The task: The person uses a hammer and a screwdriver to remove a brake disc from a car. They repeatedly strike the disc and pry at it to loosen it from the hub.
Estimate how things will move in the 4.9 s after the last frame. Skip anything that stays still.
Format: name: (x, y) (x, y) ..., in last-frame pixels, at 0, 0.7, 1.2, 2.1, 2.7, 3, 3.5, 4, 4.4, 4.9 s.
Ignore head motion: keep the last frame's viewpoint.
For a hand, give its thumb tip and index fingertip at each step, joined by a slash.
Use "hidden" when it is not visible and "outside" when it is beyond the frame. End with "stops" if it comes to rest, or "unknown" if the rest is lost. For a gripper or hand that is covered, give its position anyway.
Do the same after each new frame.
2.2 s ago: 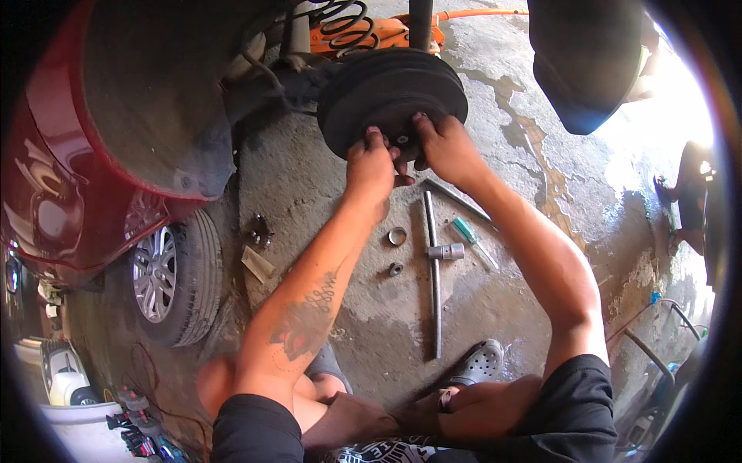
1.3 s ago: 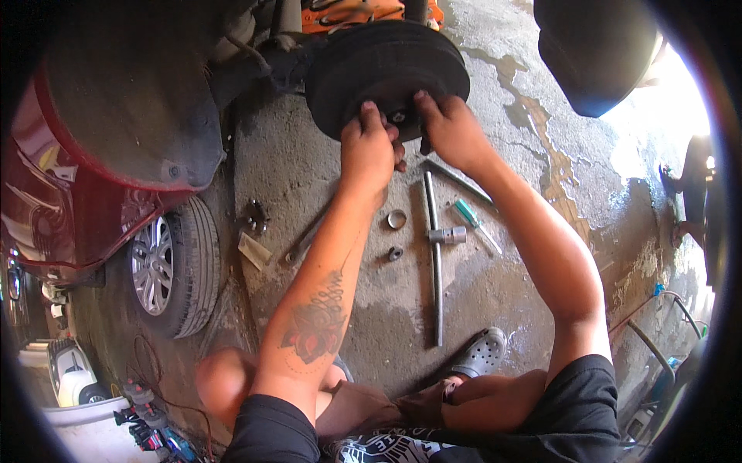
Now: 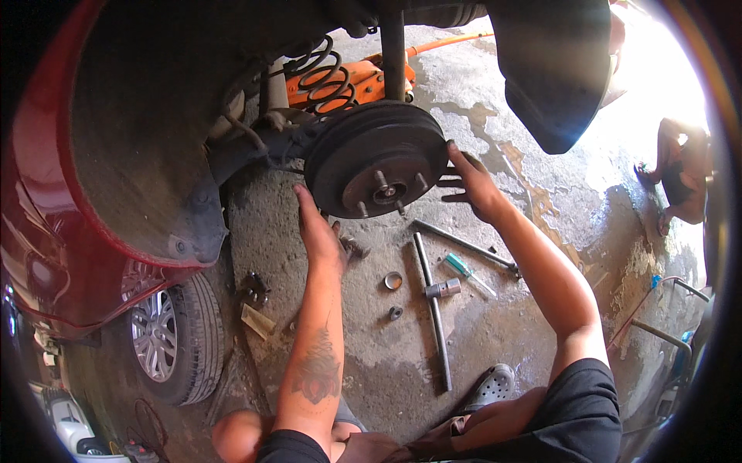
dark round brake drum with studs: (377, 161) (378, 160) (379, 157) (388, 179) (387, 193) (383, 189) (381, 190) (415, 160) (369, 158) (381, 160)
left hand: (297, 187)/(306, 186) (267, 159)/(283, 144) (269, 174)/(286, 156) (270, 169)/(280, 149) (277, 162)/(286, 141) (279, 160)/(287, 136) (284, 120)/(274, 116) (397, 237)/(395, 231) (405, 257)/(406, 263) (291, 211)/(303, 205)
right hand: (449, 144)/(444, 156) (441, 110)/(411, 125) (432, 101)/(407, 118) (436, 101)/(410, 107) (452, 96)/(440, 106) (447, 95)/(438, 109) (448, 132)/(421, 135) (323, 142)/(331, 128) (369, 301)/(377, 289) (440, 171)/(448, 181)

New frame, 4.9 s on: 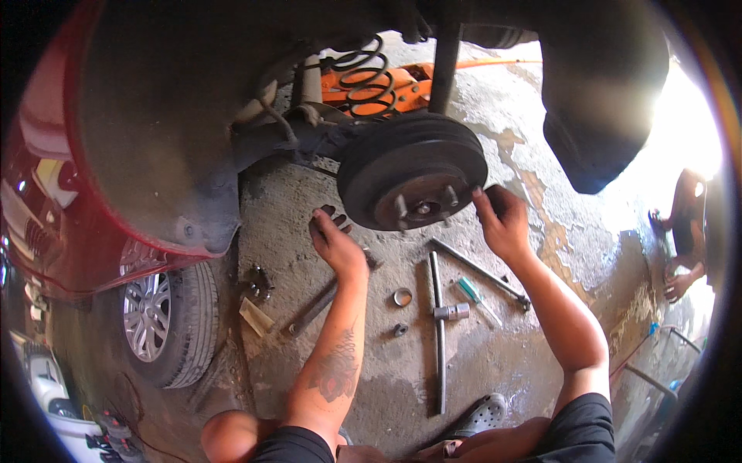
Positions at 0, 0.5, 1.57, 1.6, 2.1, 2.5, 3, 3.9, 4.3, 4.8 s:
green-handled screwdriver: (477, 300) (477, 300) (477, 300) (477, 300) (477, 300) (492, 288) (591, 120) (531, 92) (482, 64) (439, 51)
left hand: (313, 212)/(325, 207) (357, 187)/(328, 171) (334, 156)/(336, 147) (326, 164)/(331, 154) (324, 163)/(334, 157) (386, 110)/(378, 121) (356, 127)/(359, 142) (379, 122)/(380, 140) (382, 119)/(383, 135) (371, 118)/(379, 126)
right hand: (473, 195)/(478, 205) (477, 188)/(480, 197) (495, 131)/(480, 131) (494, 130)/(481, 128) (472, 225)/(476, 223) (469, 287)/(475, 271) (579, 143)/(586, 135) (534, 90)/(549, 82) (463, 37)/(480, 14) (454, 12)/outside

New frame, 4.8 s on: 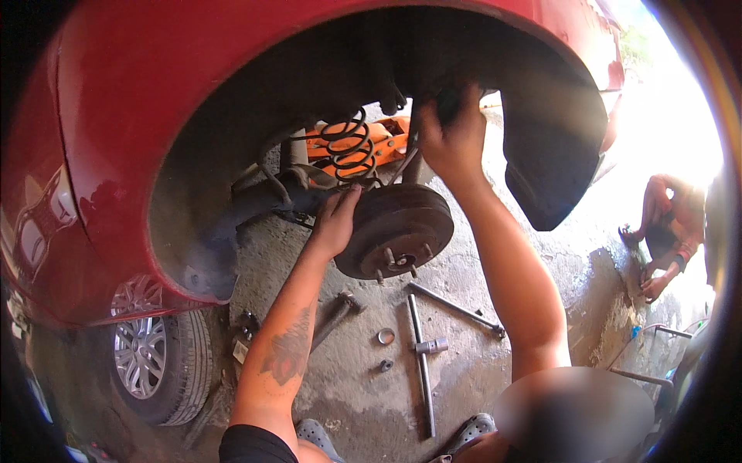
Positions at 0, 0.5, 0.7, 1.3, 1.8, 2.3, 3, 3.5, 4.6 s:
dark round brake drum with studs: (392, 231) (388, 232) (387, 232) (383, 234) (390, 232) (398, 233) (351, 242) (340, 247) (375, 237)
green-handled screwdriver: (413, 152) (350, 160) (345, 165) (348, 165) (347, 160) (506, 199) (456, 263) (456, 236) (442, 215)
left hand: (356, 186)/(362, 190) (368, 190)/(379, 193) (367, 190)/(379, 191) (358, 177)/(376, 175) (367, 187)/(377, 190) (353, 185)/(353, 193) (326, 174)/(312, 187) (312, 176)/(300, 188) (350, 170)/(337, 182)
right hand: (426, 99)/(453, 77) (390, 108)/(407, 82) (384, 115)/(388, 88) (340, 112)/(341, 85) (347, 109)/(362, 74) (515, 197)/(516, 202) (469, 272)/(463, 259) (470, 225)/(465, 225) (459, 195)/(458, 202)

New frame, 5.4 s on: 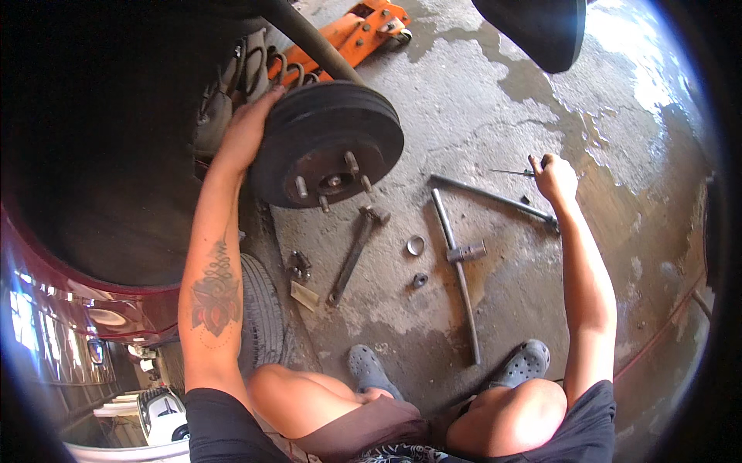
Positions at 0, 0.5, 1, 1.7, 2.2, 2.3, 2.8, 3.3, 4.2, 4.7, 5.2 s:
dark round brake drum with studs: (326, 146) (336, 147) (340, 143) (345, 137) (328, 136) (330, 133) (326, 147) stops
green-handled screwdriver: (525, 172) (494, 237) stops
rusty metal hammer: (354, 253) (354, 253) (360, 247) (384, 262) (402, 277) (390, 267) (398, 334) (408, 339) (315, 271) (348, 272) (373, 246)
left hand: (276, 87)/(284, 96) (281, 85)/(294, 89) (292, 70)/(312, 78) (300, 67)/(312, 79) (285, 72)/(301, 77) (288, 66)/(301, 76) (278, 33)/(307, 44) (270, 40)/(333, 75) (266, 47)/(327, 80) (279, 42)/(333, 77) (281, 42)/(336, 79)
right hand: (529, 158)/(542, 168) (513, 234)/(522, 223) (344, 254)/(372, 253) (379, 249)/(394, 247) (376, 254)/(393, 256) (364, 244)/(380, 246) (397, 285)/(405, 288) (416, 290)/(413, 295) (403, 281)/(394, 276) (353, 233)/(355, 238) (369, 213)/(366, 224)

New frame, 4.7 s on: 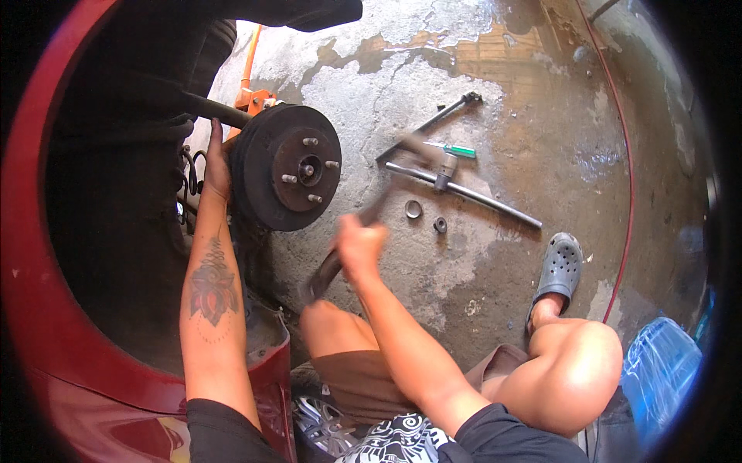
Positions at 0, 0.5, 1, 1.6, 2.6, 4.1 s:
rusty metal hammer: (369, 218) (370, 195) (380, 203) (414, 264) stops
left hand: (212, 118)/(257, 132) (212, 119)/(260, 131) (214, 116)/(261, 131) (224, 116)/(251, 125) (313, 197)/(332, 194) (308, 247)/(316, 244)
right hand: (352, 209)/(358, 213) (353, 196)/(358, 205) (359, 204)/(367, 207) (422, 269)/(423, 263) (309, 147)/(329, 153) (338, 131)/(343, 131)

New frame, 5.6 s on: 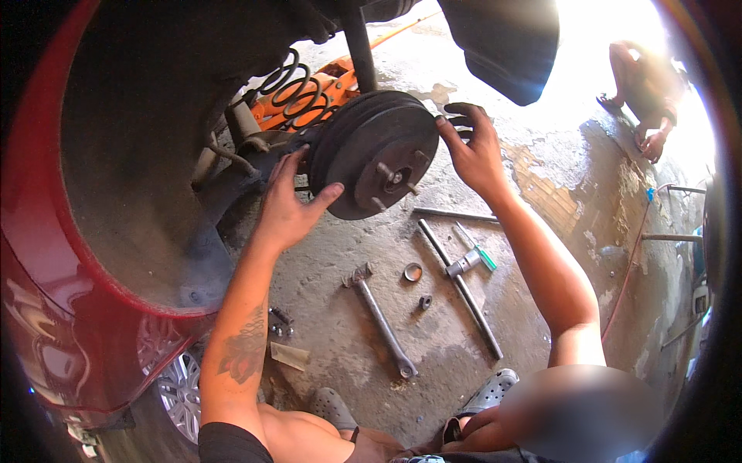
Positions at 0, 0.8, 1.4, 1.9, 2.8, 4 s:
rusty metal hammer: (383, 322) (383, 322) (383, 322) (378, 312) (371, 331) (372, 311)
left hand: (340, 188)/(303, 150) (332, 161)/(307, 146) (336, 163)/(314, 148) (343, 162)/(321, 153) (342, 161)/(326, 148) (299, 151)/(310, 145)
right hand: (441, 122)/(451, 111) (448, 133)/(451, 132) (406, 289)/(416, 285) (376, 306)/(377, 311) (370, 312)/(379, 312) (368, 280)/(378, 285)

